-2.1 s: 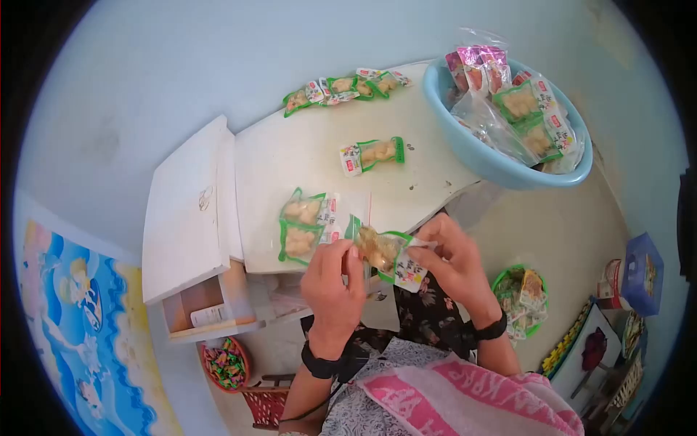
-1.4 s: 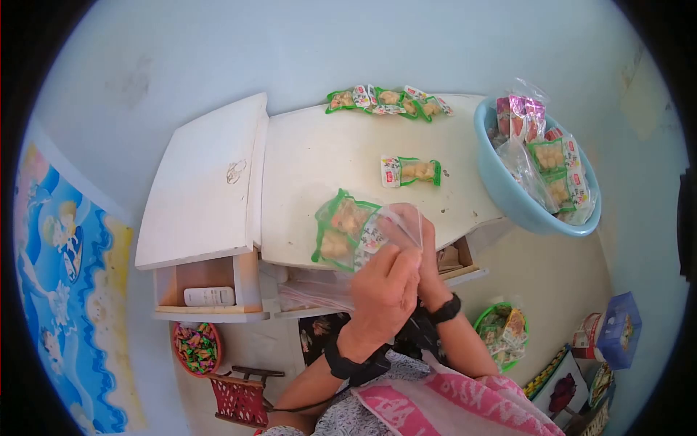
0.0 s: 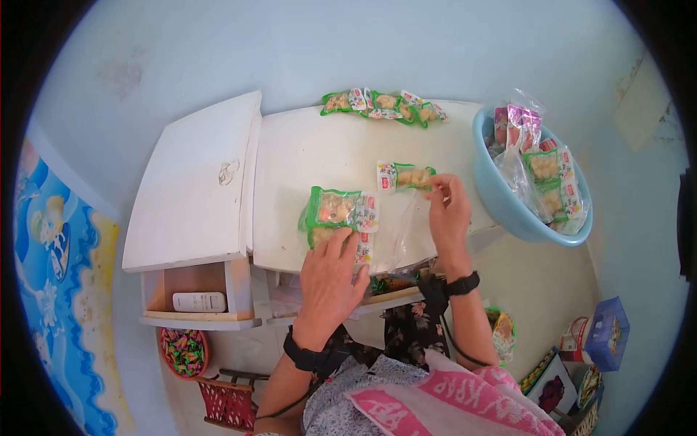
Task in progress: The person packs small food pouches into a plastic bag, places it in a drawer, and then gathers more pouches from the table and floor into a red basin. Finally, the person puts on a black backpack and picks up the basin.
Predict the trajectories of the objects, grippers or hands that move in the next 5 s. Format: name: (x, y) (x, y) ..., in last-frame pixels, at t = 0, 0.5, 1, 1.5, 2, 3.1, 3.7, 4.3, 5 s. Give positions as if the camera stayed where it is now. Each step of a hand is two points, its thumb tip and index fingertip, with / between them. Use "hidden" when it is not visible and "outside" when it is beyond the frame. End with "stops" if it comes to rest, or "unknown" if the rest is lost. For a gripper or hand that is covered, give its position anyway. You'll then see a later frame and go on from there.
clear zip bag of green pouches: (359, 226) (353, 224) (356, 228) (356, 228) (356, 228) (362, 241) (357, 236) (353, 234) (344, 193)
narrow green snack pouch: (343, 208) (343, 208) (343, 208) (343, 208) (343, 208) (354, 214) (352, 214) (355, 218) hidden
narrow green snack pouch: (406, 177) (408, 188) (457, 215) (408, 298) (455, 275) (354, 246) (343, 251) (342, 252) hidden
left hand: (363, 269)/(355, 237) (364, 270)/(360, 238) (402, 300)/(391, 258) (407, 329)/(407, 308) (393, 290)/(375, 266) (412, 279)/(412, 269) (346, 248)/(327, 219) (345, 256)/(326, 229) (339, 259)/(292, 223)
right hand: (434, 194)/(432, 181) (419, 200)/(421, 186) (455, 227)/(470, 196) (447, 290)/(463, 249) (478, 275)/(474, 268) (384, 253)/(381, 241) (376, 250)/(384, 241) (377, 250)/(415, 201) (355, 149)/(320, 88)

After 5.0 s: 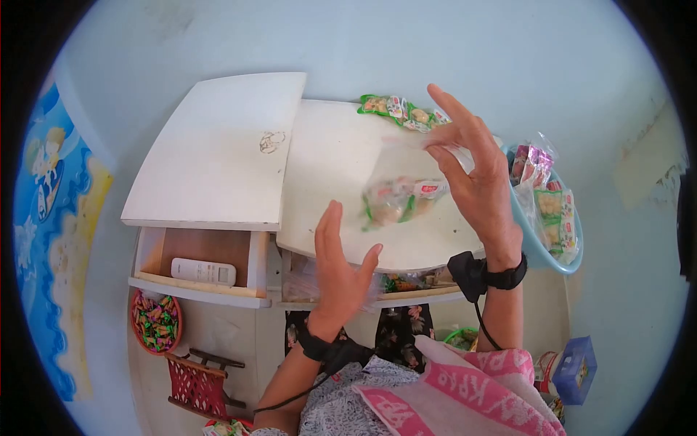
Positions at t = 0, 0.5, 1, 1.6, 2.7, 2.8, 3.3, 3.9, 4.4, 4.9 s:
clear zip bag of green pouches: (405, 187) (408, 200) (402, 207) (398, 215) (390, 219) (388, 220) (390, 225) (376, 231) (372, 229) (550, 176)
left hand: (376, 250)/(341, 206) (404, 227)/(385, 188) (397, 215)/(392, 205) (398, 213)/(396, 204) (381, 194)/(354, 158) (392, 203)/(371, 155) (389, 242)/(392, 202) (382, 249)/(374, 215) (381, 256)/(374, 215) (384, 258)/(377, 200)
right hand: (438, 150)/(435, 91) (446, 181)/(449, 131) (414, 227)/(432, 184) (423, 221)/(423, 200) (437, 183)/(436, 202) (430, 191)/(434, 209) (420, 204)/(428, 217) (407, 242)/(400, 216) (415, 235)/(424, 225) (569, 191)/(566, 184)

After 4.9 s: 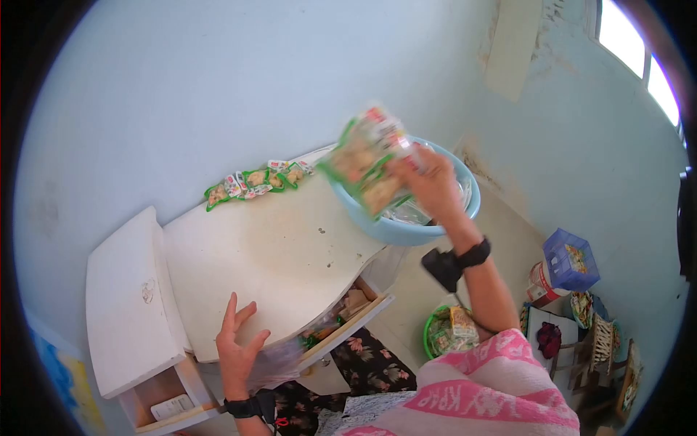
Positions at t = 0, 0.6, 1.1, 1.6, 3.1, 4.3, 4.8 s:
clear zip bag of green pouches: (370, 161) (414, 185) (423, 187) stops
clear zip bag: hidden hidden hidden (255, 370) (251, 267) (295, 274) (291, 256)
left hand: (267, 334)/(234, 293) (263, 330)/(239, 295) (249, 370)/(229, 352) (267, 391)/(260, 387) (250, 378)/(229, 361) (245, 243)/(231, 220) (279, 186)/(265, 166)
right hand: (391, 163)/(389, 157) (423, 197)/(436, 183) (354, 306)/(347, 297) (286, 373)/(282, 360) (322, 267)/(308, 270) (332, 275)/(339, 259) (333, 276)/(338, 244)

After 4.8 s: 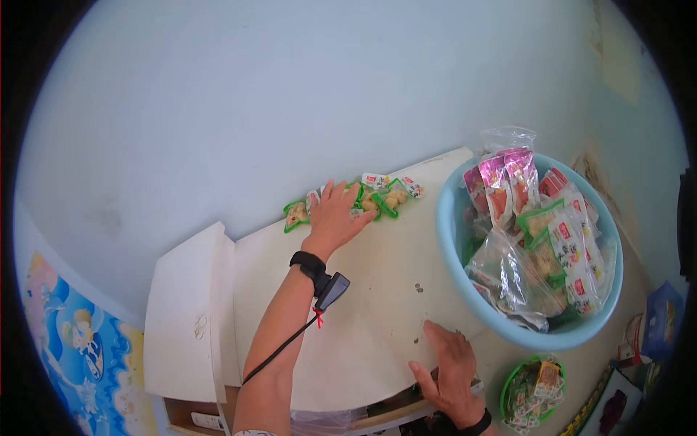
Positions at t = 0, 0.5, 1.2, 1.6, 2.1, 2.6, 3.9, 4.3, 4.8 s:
clear zip bag: (365, 332) (358, 341) (363, 340) (347, 359) (359, 373) (308, 378) (313, 383) stops
green snack pouch: (343, 218) (343, 232) (357, 285) stops
green snack pouch: (376, 197) (374, 226) (389, 247) stops
green snack pouch: hidden (321, 217) (320, 224) (302, 266) (287, 297) stops
green snack pouch: (298, 213) (298, 213) (289, 231) (270, 251) stops
small white wooden drawer: (204, 417) (204, 417) (204, 417) (204, 417) (204, 417) (204, 417) (204, 417) (194, 414) (211, 400)
left hand: (370, 215)/(355, 186) (378, 261)/(363, 232) (355, 225)/(341, 209) (318, 279)/(317, 262) (349, 341)/(336, 316) (359, 391)/(355, 383) outside (217, 430)/(204, 429) (219, 408)/(201, 399)
right hand: (413, 365)/(431, 328) (414, 367)/(431, 331) (414, 364)/(431, 329) (418, 365)/(430, 337) (398, 375)/(412, 360) (373, 408)/(372, 408) (368, 381)/(373, 376) (368, 379)/(372, 375) (375, 378)/(377, 373)

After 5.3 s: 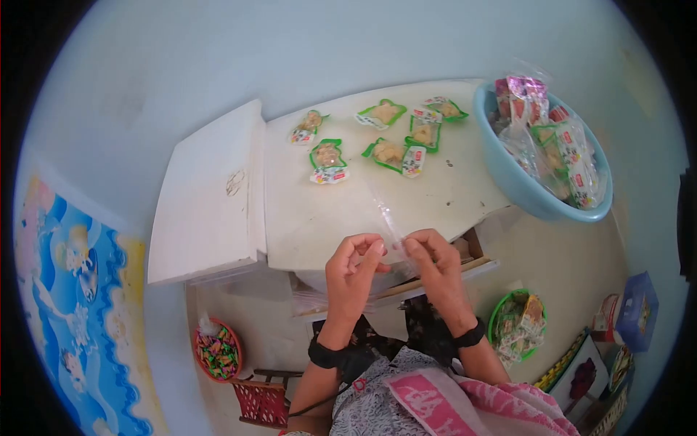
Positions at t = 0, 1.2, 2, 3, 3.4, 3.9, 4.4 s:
clear zip bag: (346, 227) (361, 225) (333, 222) (322, 222) (324, 222) (334, 227) (330, 232)
green snack pouch: (394, 156) (394, 156) (395, 156) (427, 201) (423, 206) (426, 218) (402, 234)
left hand: (378, 246)/(381, 239) (385, 244)/(387, 246) (356, 237)/(362, 235) (366, 245)/(363, 234) (368, 248)/(367, 233) (385, 255)/(369, 218) (378, 256)/(366, 216)
right hand: (410, 243)/(407, 244) (415, 233)/(413, 240) (418, 168)/(427, 164) (452, 209)/(464, 175) (439, 213)/(460, 179) (452, 209)/(455, 211) (436, 226)/(439, 225)

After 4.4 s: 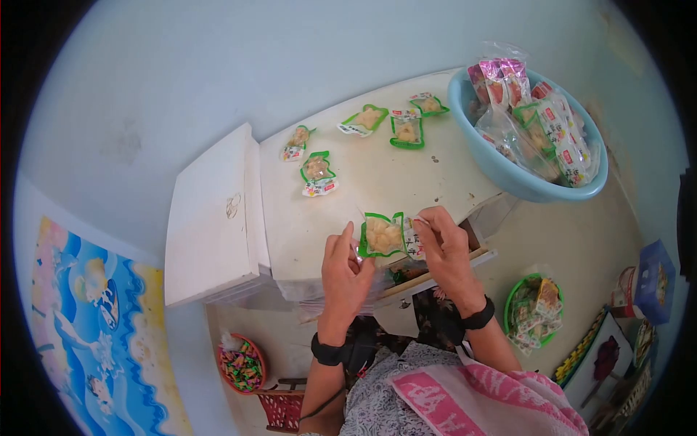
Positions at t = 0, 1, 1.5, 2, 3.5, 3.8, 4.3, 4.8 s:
clear zip bag: (321, 242) (352, 237) (336, 226) (329, 232) (341, 233) (342, 232) (339, 239) (366, 239)
green snack pouch: (392, 235) (365, 240) (315, 243) (305, 243) (321, 242) (323, 243) (324, 243) (347, 251)
green snack pouch: (407, 129) (407, 129) (407, 129) (403, 129) (439, 222) (442, 223) (423, 237) (402, 232)
left hand: (370, 259)/(354, 223) (391, 258)/(387, 213) (364, 250)/(354, 213) (363, 252)/(354, 213) (365, 253)/(358, 214) (368, 253)/(364, 215) (370, 257)/(363, 212) (394, 263)/(411, 215)
right hand: (418, 225)/(421, 223) (413, 234)/(409, 225) (395, 197)/(387, 194) (395, 146)/(399, 129) (459, 241)/(470, 217) (445, 232)/(455, 232) (443, 245)/(447, 240) (418, 241)/(420, 234)

